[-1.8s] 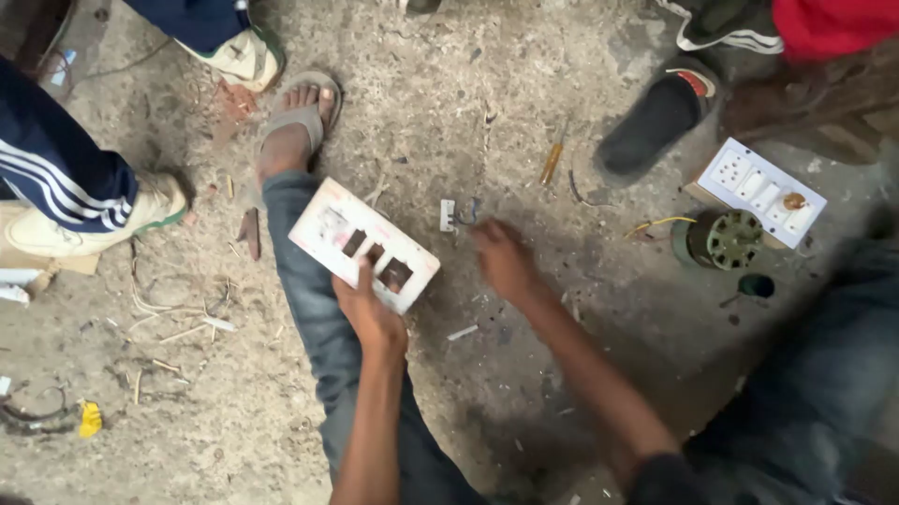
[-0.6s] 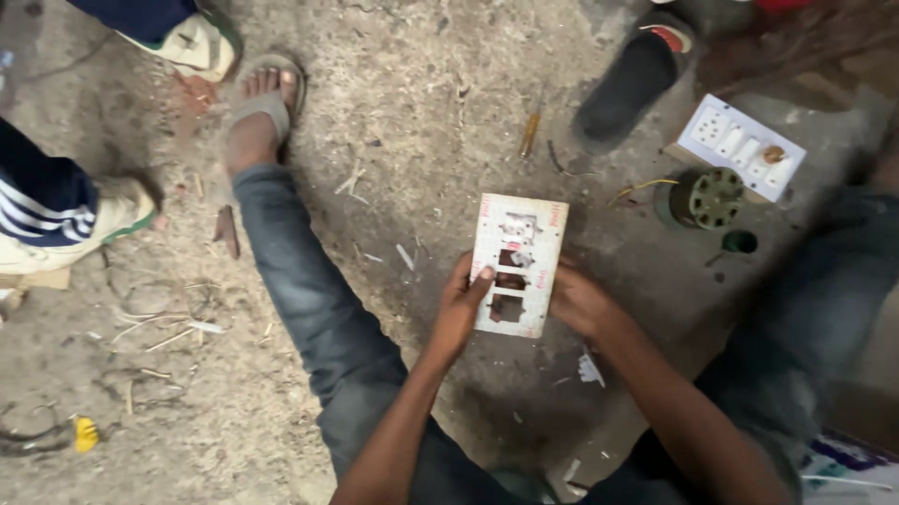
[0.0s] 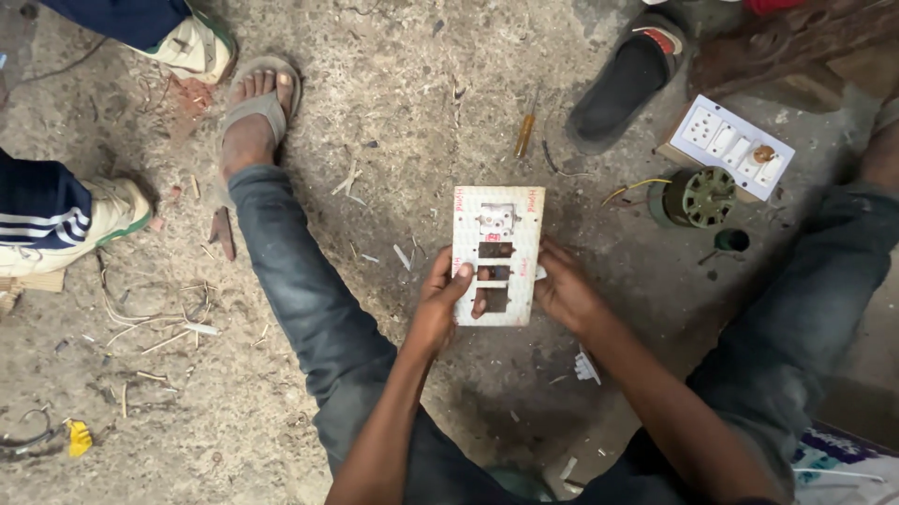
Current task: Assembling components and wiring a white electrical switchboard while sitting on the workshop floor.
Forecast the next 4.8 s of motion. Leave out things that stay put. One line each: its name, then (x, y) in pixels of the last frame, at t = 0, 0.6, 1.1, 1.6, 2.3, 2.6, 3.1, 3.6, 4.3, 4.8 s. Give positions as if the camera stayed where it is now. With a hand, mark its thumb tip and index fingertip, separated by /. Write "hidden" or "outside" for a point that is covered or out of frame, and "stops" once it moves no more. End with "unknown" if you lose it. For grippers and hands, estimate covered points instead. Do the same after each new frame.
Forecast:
white switchboard faceplate with cutouts: (496, 257) (488, 256) (503, 259) (521, 283) (513, 281) (517, 272) (519, 263) (525, 259) (498, 192) (509, 213)
small white switch with blue wire: (541, 272) hidden hidden (513, 298) (503, 301) (508, 289) (510, 282) (520, 274) (508, 206) (513, 221)
left hand: (466, 265)/(475, 252) (460, 260)/(467, 244) (474, 267)/(483, 259) (493, 279)/(500, 267) (486, 279)/(488, 269) (483, 274)/(492, 266) (482, 268)/(493, 254) (499, 272)/(503, 270) (482, 226)/(483, 216) (494, 238)/(490, 217)
right hand: (535, 246)/(518, 233) (520, 259)/(506, 250) (543, 257)/(526, 252) (527, 284)/(519, 277) (528, 297)/(511, 283) (531, 291)/(520, 279) (534, 281)/(520, 271) (542, 268)/(528, 260) (652, 309)/(643, 295) (600, 295)/(597, 288)

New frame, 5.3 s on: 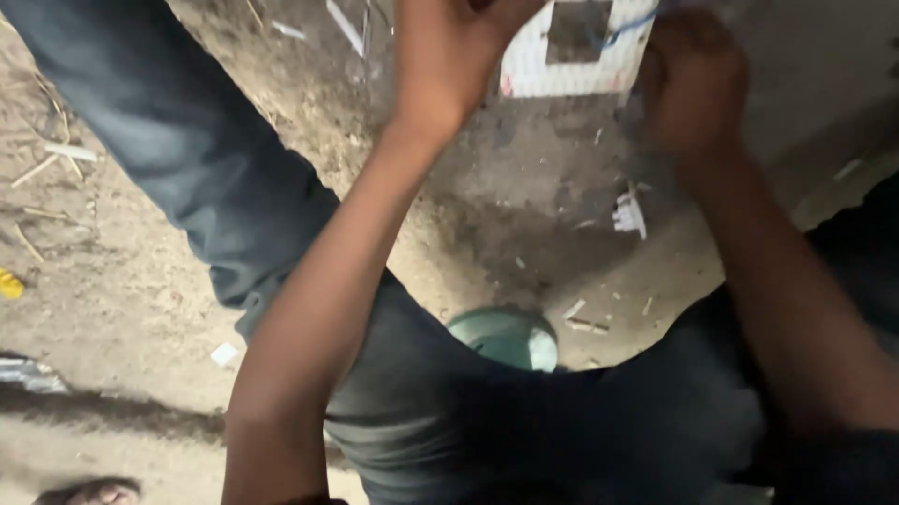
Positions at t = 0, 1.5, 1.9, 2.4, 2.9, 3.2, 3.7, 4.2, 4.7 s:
white switchboard faceplate with cutouts: hidden outside outside (630, 28) (639, 44) (632, 51) (630, 46) (633, 54) (649, 49)
right hand: (657, 61)/(649, 44) (615, 58)/(631, 34) (618, 66)/(627, 40) (605, 73)/(612, 47) (602, 86)/(614, 73) (601, 83)/(606, 64) (594, 91)/(603, 64) (604, 93)/(602, 63) (591, 89)/(612, 67)

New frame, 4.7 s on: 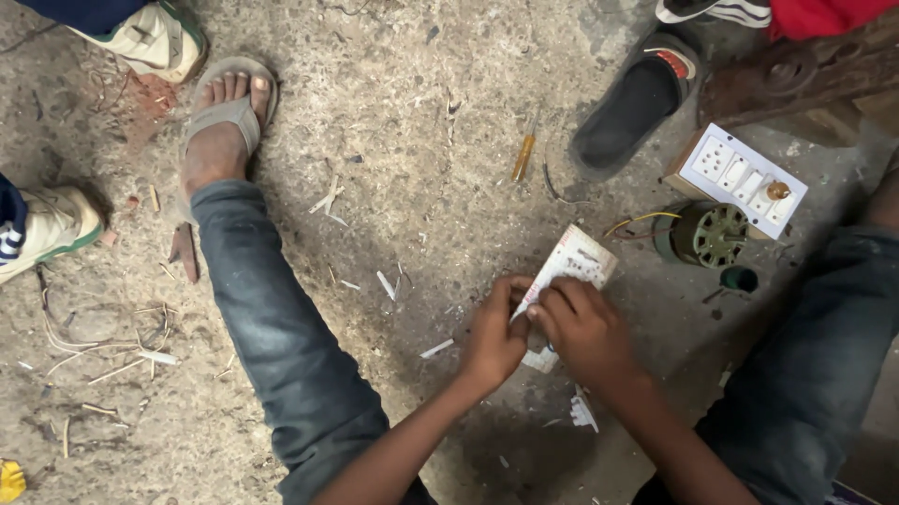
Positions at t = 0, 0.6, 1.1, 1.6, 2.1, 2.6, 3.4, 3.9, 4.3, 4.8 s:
right hand: (534, 311)/(543, 300) (540, 312)/(544, 297) (543, 314)/(545, 298) (542, 315)/(544, 301) (544, 313)/(547, 301) (540, 308)/(546, 301) (568, 304)/(555, 288) (585, 319)/(550, 299) (575, 318)/(548, 303) (552, 315)/(543, 294)

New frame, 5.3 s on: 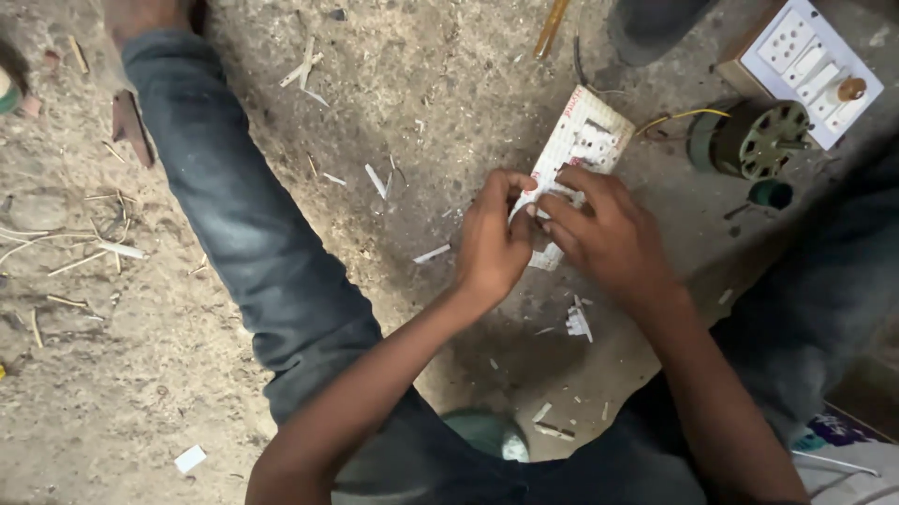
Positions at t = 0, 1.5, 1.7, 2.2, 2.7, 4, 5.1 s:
white switchboard faceplate with cutouts: (572, 175) (587, 182) (566, 199) (423, 117) (448, 134) (590, 192) (409, 135)
small white switch with blue wire: hidden (576, 208) (562, 215) (433, 139) (451, 151) (580, 207) (393, 152)
white socket module: (577, 321) (577, 321) (577, 321) (577, 321) (566, 310) (579, 242) (374, 180)
left hand: (525, 206)/(524, 183) (536, 222)/(526, 166) (547, 249)/(523, 191) (420, 195)/(420, 182) (418, 197)/(422, 182) (527, 235)/(531, 208) (339, 178)/(347, 161)
right hand: (552, 227)/(546, 198) (598, 243)/(614, 193) (577, 235)/(573, 210) (607, 252)/(609, 232) (563, 310)/(564, 290) (587, 256)/(574, 226) (586, 244)/(577, 230)

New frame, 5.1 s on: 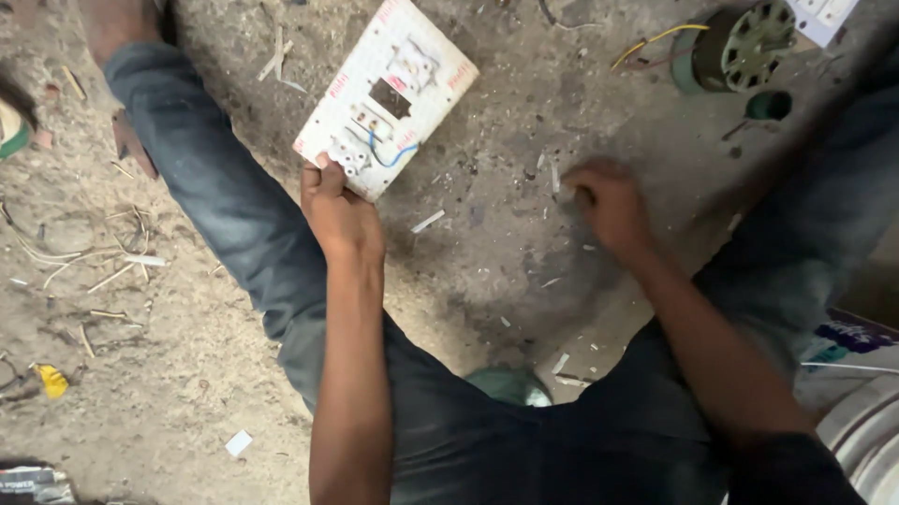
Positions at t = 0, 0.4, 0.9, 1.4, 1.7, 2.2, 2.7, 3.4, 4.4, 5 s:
white switchboard faceplate with cutouts: (385, 102) (309, 94) (453, 152) (575, 237) (567, 245) (563, 246) (556, 240) (562, 257) (406, 117) (377, 123)
small white switch with blue wire: (372, 122) (301, 119) (435, 158) (557, 232) (554, 241) (553, 247) (542, 237) (552, 251) (403, 131) (376, 135)
white socket module: (350, 153) (283, 151) (375, 169) (497, 220) (508, 223) (511, 230) (504, 232) (517, 257) (385, 153) (373, 162)
left hand: (322, 156)/(328, 138) (271, 159)/(275, 133) (370, 157)/(373, 144) (521, 185)/(524, 161) (528, 193)/(530, 170) (534, 198)/(538, 177) (518, 192)/(514, 176) (533, 214)/(526, 213) (367, 165)/(380, 143) (355, 174)/(367, 149)
right hand: (587, 192)/(576, 177) (595, 175)/(588, 164) (508, 146)/(501, 132) (585, 194)/(576, 192) (559, 197)/(549, 196) (569, 198)/(559, 198) (558, 209)/(540, 199) (552, 216)/(547, 191) (559, 115)/(545, 96) (658, 172)/(646, 157)

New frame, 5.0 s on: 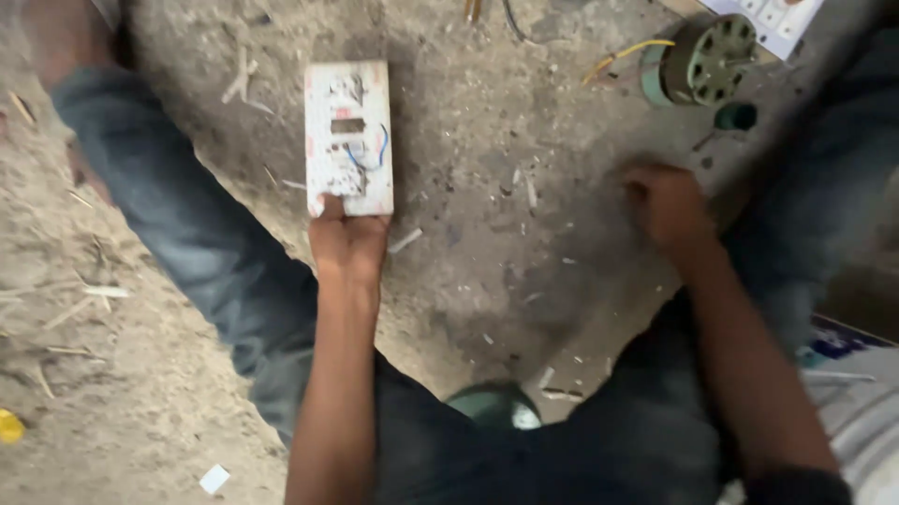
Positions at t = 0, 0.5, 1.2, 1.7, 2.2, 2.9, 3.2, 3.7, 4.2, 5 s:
white switchboard faceplate with cutouts: (348, 137) (383, 139) (458, 156) (508, 219) (517, 230) stops
small white switch with blue wire: (347, 150) (379, 152) (448, 163) hidden hidden hidden hidden hidden hidden hidden
white socket module: (344, 180) (374, 180) (423, 179) (476, 222) (481, 225) (488, 227) (488, 230) stops
left hand: (326, 190)/(338, 163) (346, 183)/(361, 160) (398, 166)/(417, 165) (465, 198)/(474, 199) (474, 198)/(485, 201) (479, 201)/(476, 201) (477, 199)/(485, 205) (474, 204)/(491, 215) (478, 205)/(495, 212) (475, 198)/(486, 207)
right hand: (627, 186)/(615, 172) (568, 218)/(560, 206) (568, 190)/(565, 182) (487, 204)/(479, 198) (492, 214)/(478, 209) (488, 214)/(486, 204) (487, 216)/(479, 206) (511, 228)/(488, 213) (507, 227)/(477, 212) (499, 228)/(482, 215)

